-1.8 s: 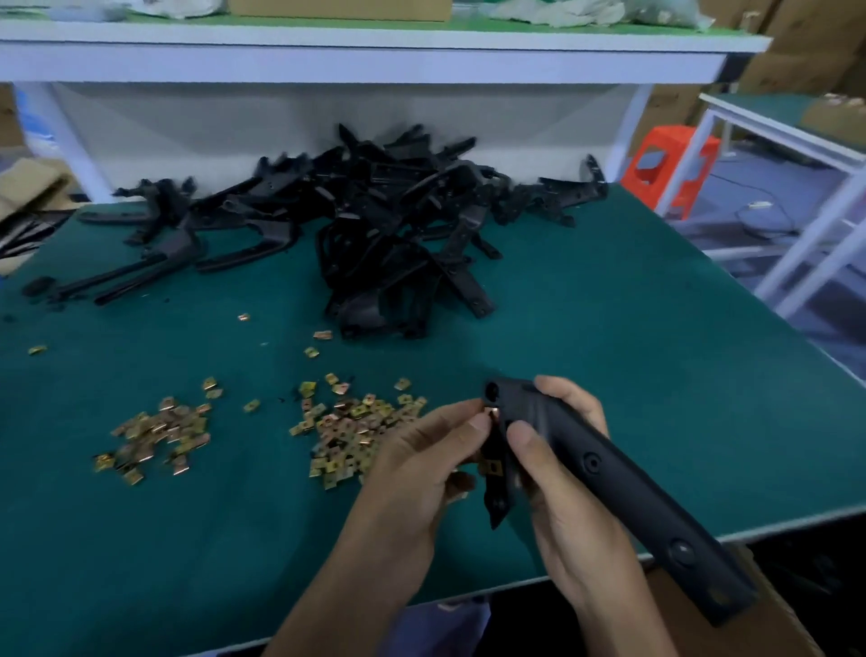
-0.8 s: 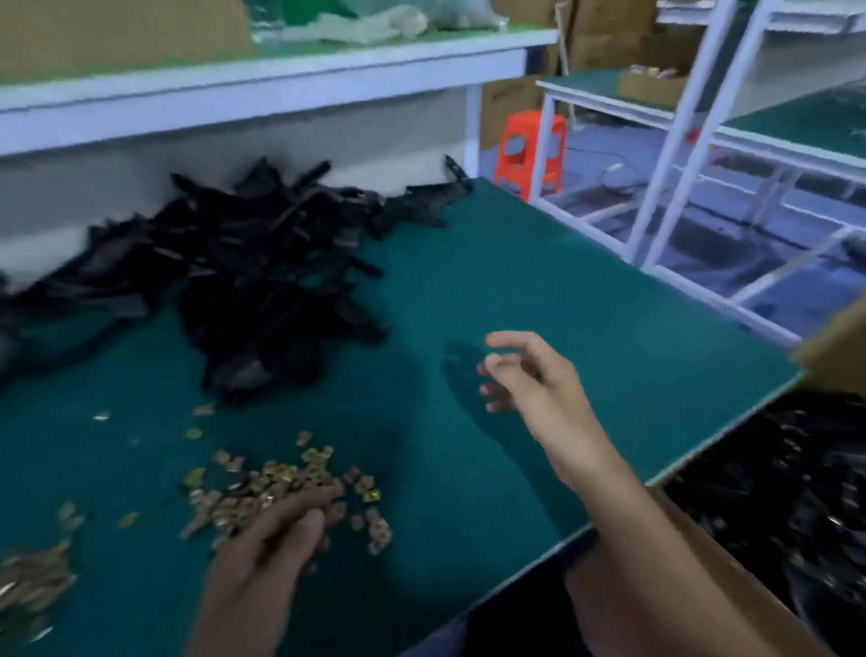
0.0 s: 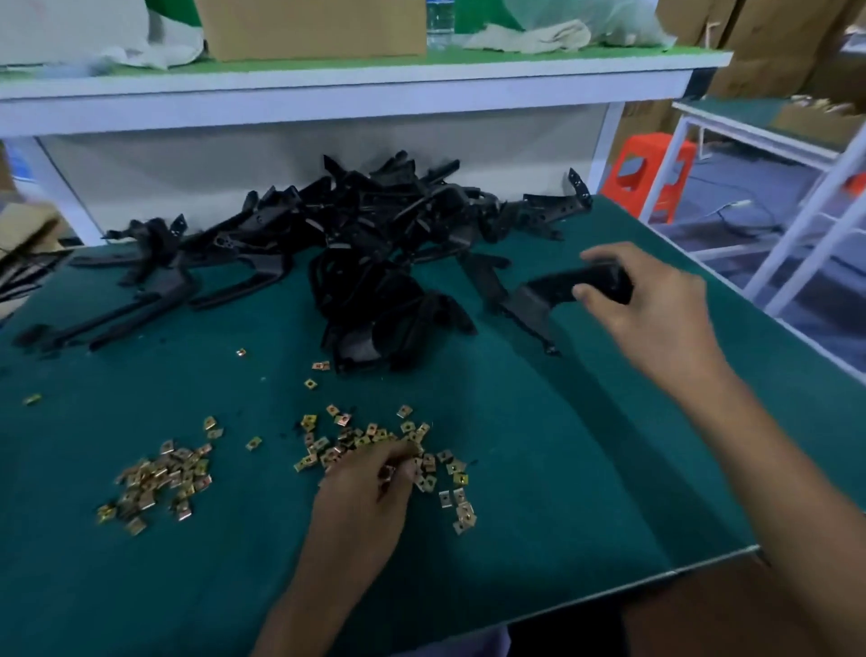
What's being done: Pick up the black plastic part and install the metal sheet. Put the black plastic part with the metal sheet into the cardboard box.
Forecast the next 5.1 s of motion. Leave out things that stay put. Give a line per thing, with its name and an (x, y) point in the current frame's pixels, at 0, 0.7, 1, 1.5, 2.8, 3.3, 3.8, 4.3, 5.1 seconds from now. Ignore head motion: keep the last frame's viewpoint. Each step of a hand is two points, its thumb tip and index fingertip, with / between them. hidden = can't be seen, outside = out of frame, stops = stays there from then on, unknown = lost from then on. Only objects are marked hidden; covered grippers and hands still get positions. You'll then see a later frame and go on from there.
black plastic part: (558, 291) (700, 435) (652, 443) (645, 455) (673, 495) (638, 491) (623, 503) outside hidden
brass metal clip: hidden hidden (492, 453) (520, 465) (567, 503) (537, 511) (524, 525) hidden hidden
left hand: (410, 459)/(423, 448) (449, 437)/(460, 421) (483, 458)/(494, 454) (519, 472)/(537, 474) (431, 432)/(458, 419) (491, 457)/(502, 437) (500, 464)/(498, 442) (558, 510)/(549, 482) (379, 486)/(397, 476)
right hand: (579, 290)/(581, 264) (616, 410)/(591, 415) (573, 409)/(538, 382) (571, 423)/(531, 368) (577, 457)/(578, 431) (546, 448)/(534, 417) (530, 469)/(516, 434) outside (445, 336)/(417, 308)

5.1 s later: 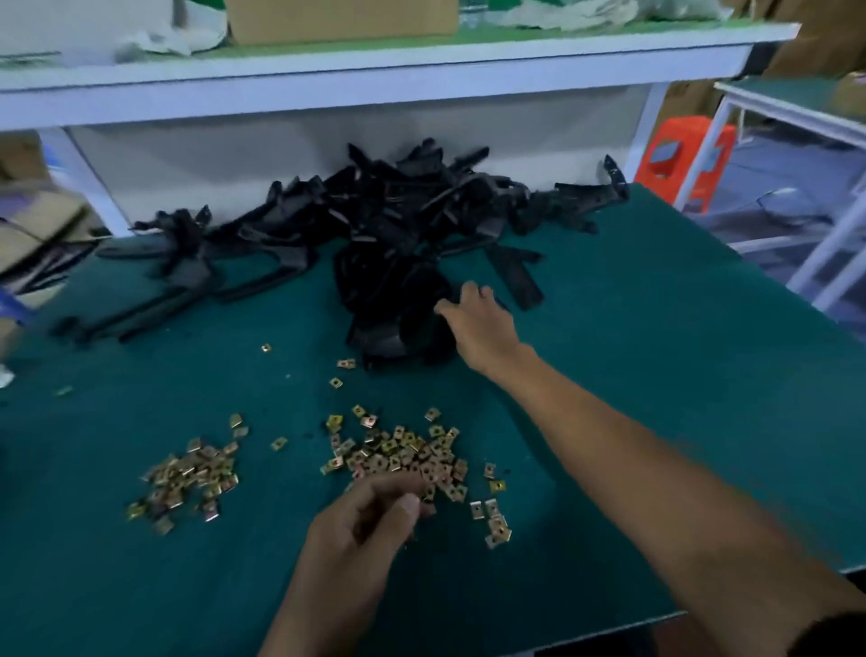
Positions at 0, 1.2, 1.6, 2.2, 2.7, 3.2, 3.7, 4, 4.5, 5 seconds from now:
black plastic part: (440, 318) (661, 467) (679, 481) (668, 500) (719, 497) (718, 506) (692, 505) (688, 506) (695, 488) (688, 496)
brass metal clip: hidden (505, 457) (503, 461) (521, 458) (598, 445) (601, 453) (574, 459) (566, 461) (578, 432) (555, 454)
brass metal clip: hidden hidden hidden hidden hidden hidden hidden (530, 465) (577, 518) (571, 523)
left hand: (408, 498)/(428, 489) (507, 469)/(512, 444) (491, 458)/(506, 450) (522, 465)/(550, 467) (469, 442)/(480, 426) (510, 465)/(516, 456) (514, 476)/(526, 457) (521, 470)/(536, 458) (579, 532)/(588, 520) (579, 528)/(582, 516)
right hand: (472, 335)/(444, 304) (601, 449)/(576, 399) (601, 466)/(590, 403) (577, 488)/(584, 422) (635, 471)/(638, 423) (643, 477)/(639, 431) (618, 482)/(613, 432) (604, 483)/(603, 430) (621, 464)/(615, 405) (612, 473)/(615, 423)

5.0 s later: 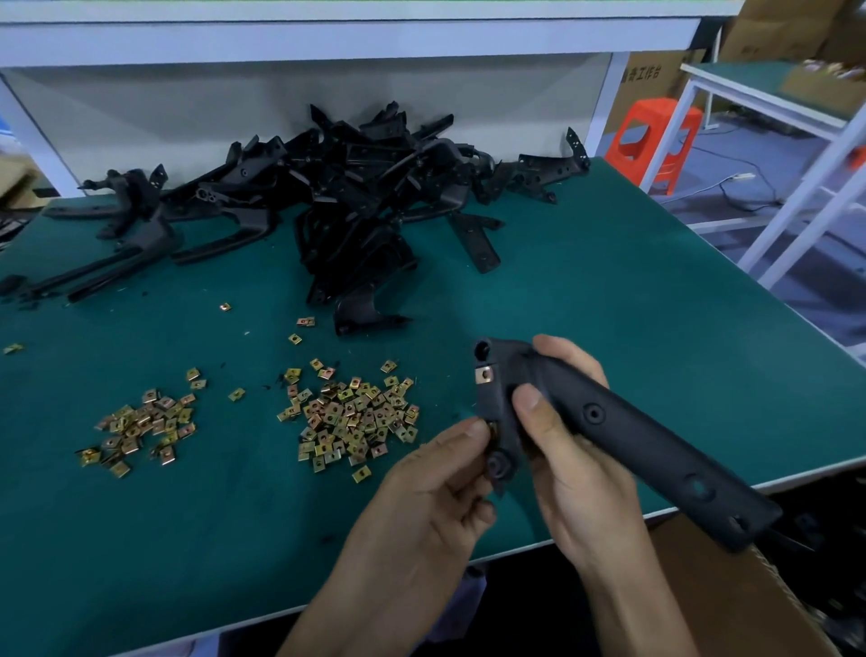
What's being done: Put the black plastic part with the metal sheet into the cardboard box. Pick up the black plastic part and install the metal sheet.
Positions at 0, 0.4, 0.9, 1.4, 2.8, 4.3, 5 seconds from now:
black plastic part: (609, 423) (755, 539) hidden hidden hidden hidden hidden
black plastic part: (360, 310) (360, 310) (360, 310) (365, 314) (534, 380) (509, 381) (433, 316)
brass metal clip: (483, 375) (632, 457) hidden hidden hidden hidden hidden
brass metal clip: (491, 429) (632, 512) hidden hidden hidden hidden hidden
brass metal clip: hidden hidden hidden hidden hidden (383, 379) (370, 333)
left hand: (496, 431)/(502, 424) (596, 522)/(624, 508) (493, 486)/(524, 483) (375, 449)/(388, 434) (392, 366)/(391, 355) (388, 385)/(385, 367) (362, 337)/(372, 325)
right hand: (529, 386)/(538, 348) (666, 476)/(663, 442) (792, 497)/(771, 490) (364, 324)/(385, 293) (494, 355)/(476, 344) (456, 378)/(445, 372) (384, 341)/(376, 318)

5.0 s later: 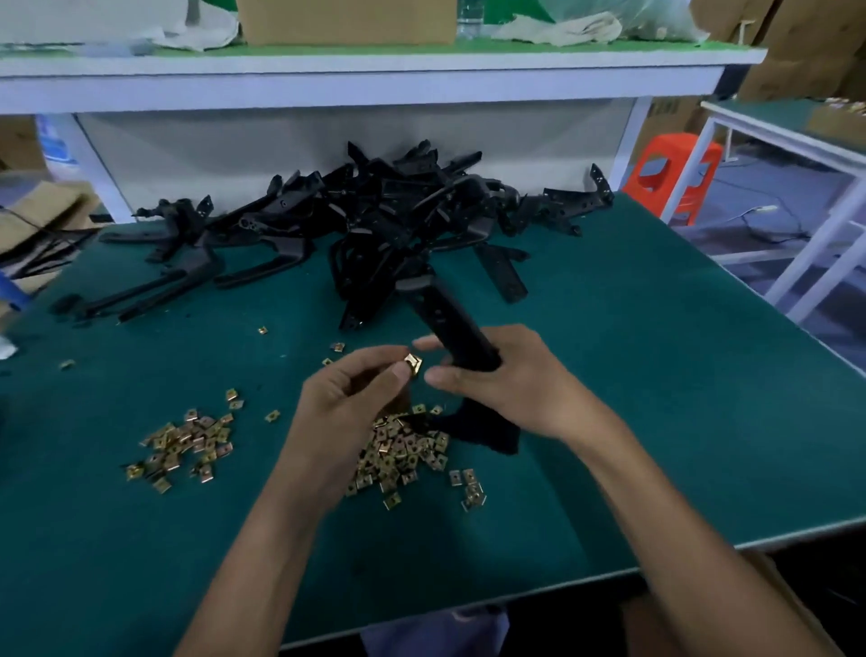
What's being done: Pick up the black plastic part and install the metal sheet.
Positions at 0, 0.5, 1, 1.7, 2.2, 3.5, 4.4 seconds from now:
black plastic part: (463, 345) (455, 333) (536, 372) (549, 414) (558, 425) (611, 449) (585, 440)
brass metal clip: (411, 363) (403, 377) (421, 411) (464, 451) (474, 460) (534, 460) (505, 481)
left hand: (405, 368)/(412, 356) (395, 381)/(397, 361) (408, 418)/(427, 406) (456, 455)/(456, 415) (467, 466)/(467, 419) (481, 408)/(490, 395) (468, 431)/(470, 417)
right hand: (426, 372)/(418, 349) (435, 377)/(435, 372) (509, 347)/(496, 372) (491, 435)/(512, 407) (501, 435)/(515, 417) (554, 454)/(575, 445) (526, 466)/(535, 449)

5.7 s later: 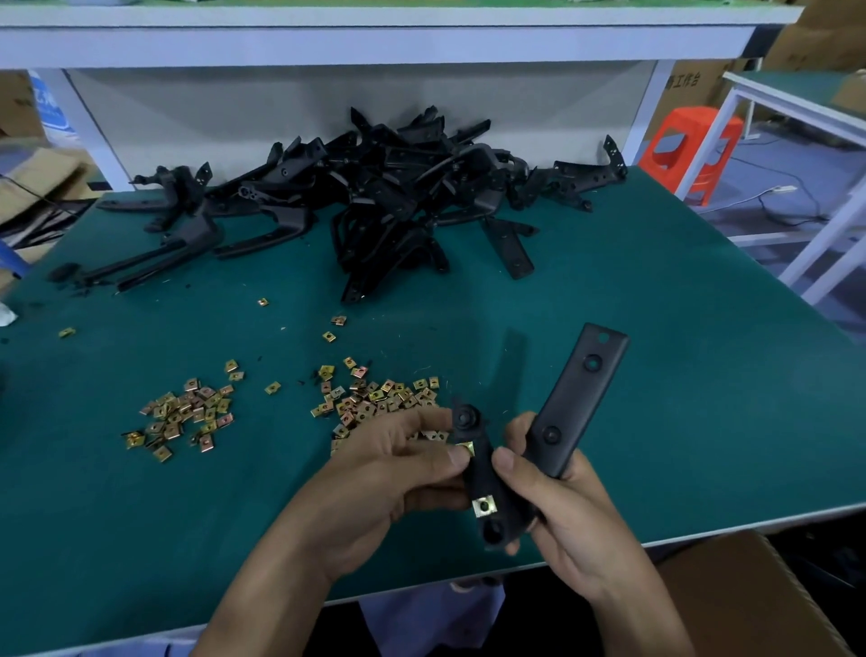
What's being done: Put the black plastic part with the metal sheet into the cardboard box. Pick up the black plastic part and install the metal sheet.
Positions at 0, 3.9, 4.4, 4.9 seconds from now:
black plastic part: hidden hidden (646, 462) (628, 455)

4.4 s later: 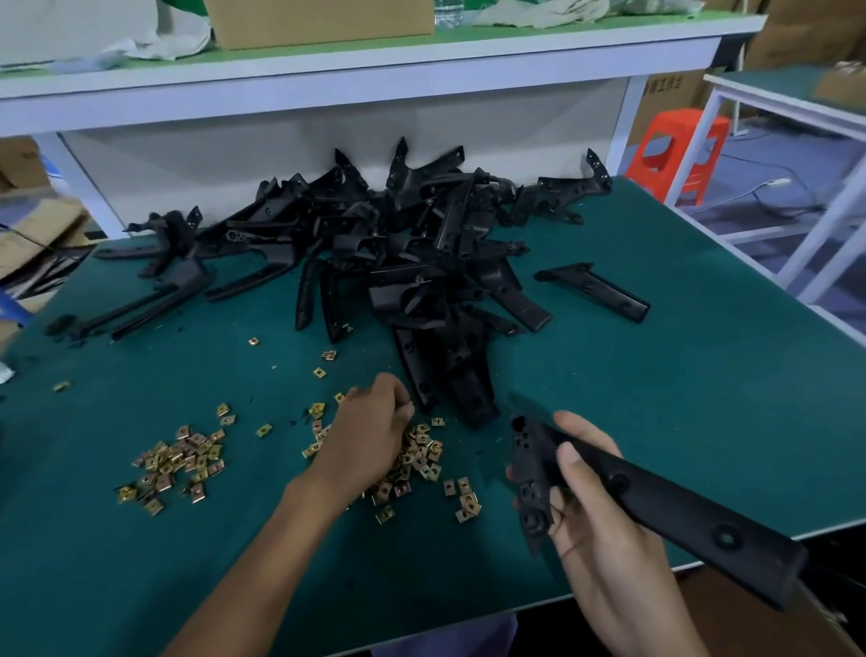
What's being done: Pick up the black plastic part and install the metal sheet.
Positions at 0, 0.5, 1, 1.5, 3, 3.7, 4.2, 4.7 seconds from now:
black plastic part: (636, 494) (615, 489) (526, 404) (434, 365) (503, 410) (539, 434) (551, 432) (464, 286)
left hand: (411, 400)/(408, 405) (383, 394)/(396, 386) (397, 409)/(400, 387) (395, 410)/(377, 382) (273, 402)/(276, 388) (320, 397)/(328, 403) (382, 399)/(377, 396) (371, 410)/(392, 406)
right hand: (564, 455)/(545, 420) (528, 460)/(526, 439) (478, 414)/(452, 402) (400, 395)/(405, 415) (483, 387)/(442, 408) (513, 404)/(465, 426) (467, 428)/(483, 409) (417, 321)/(436, 309)

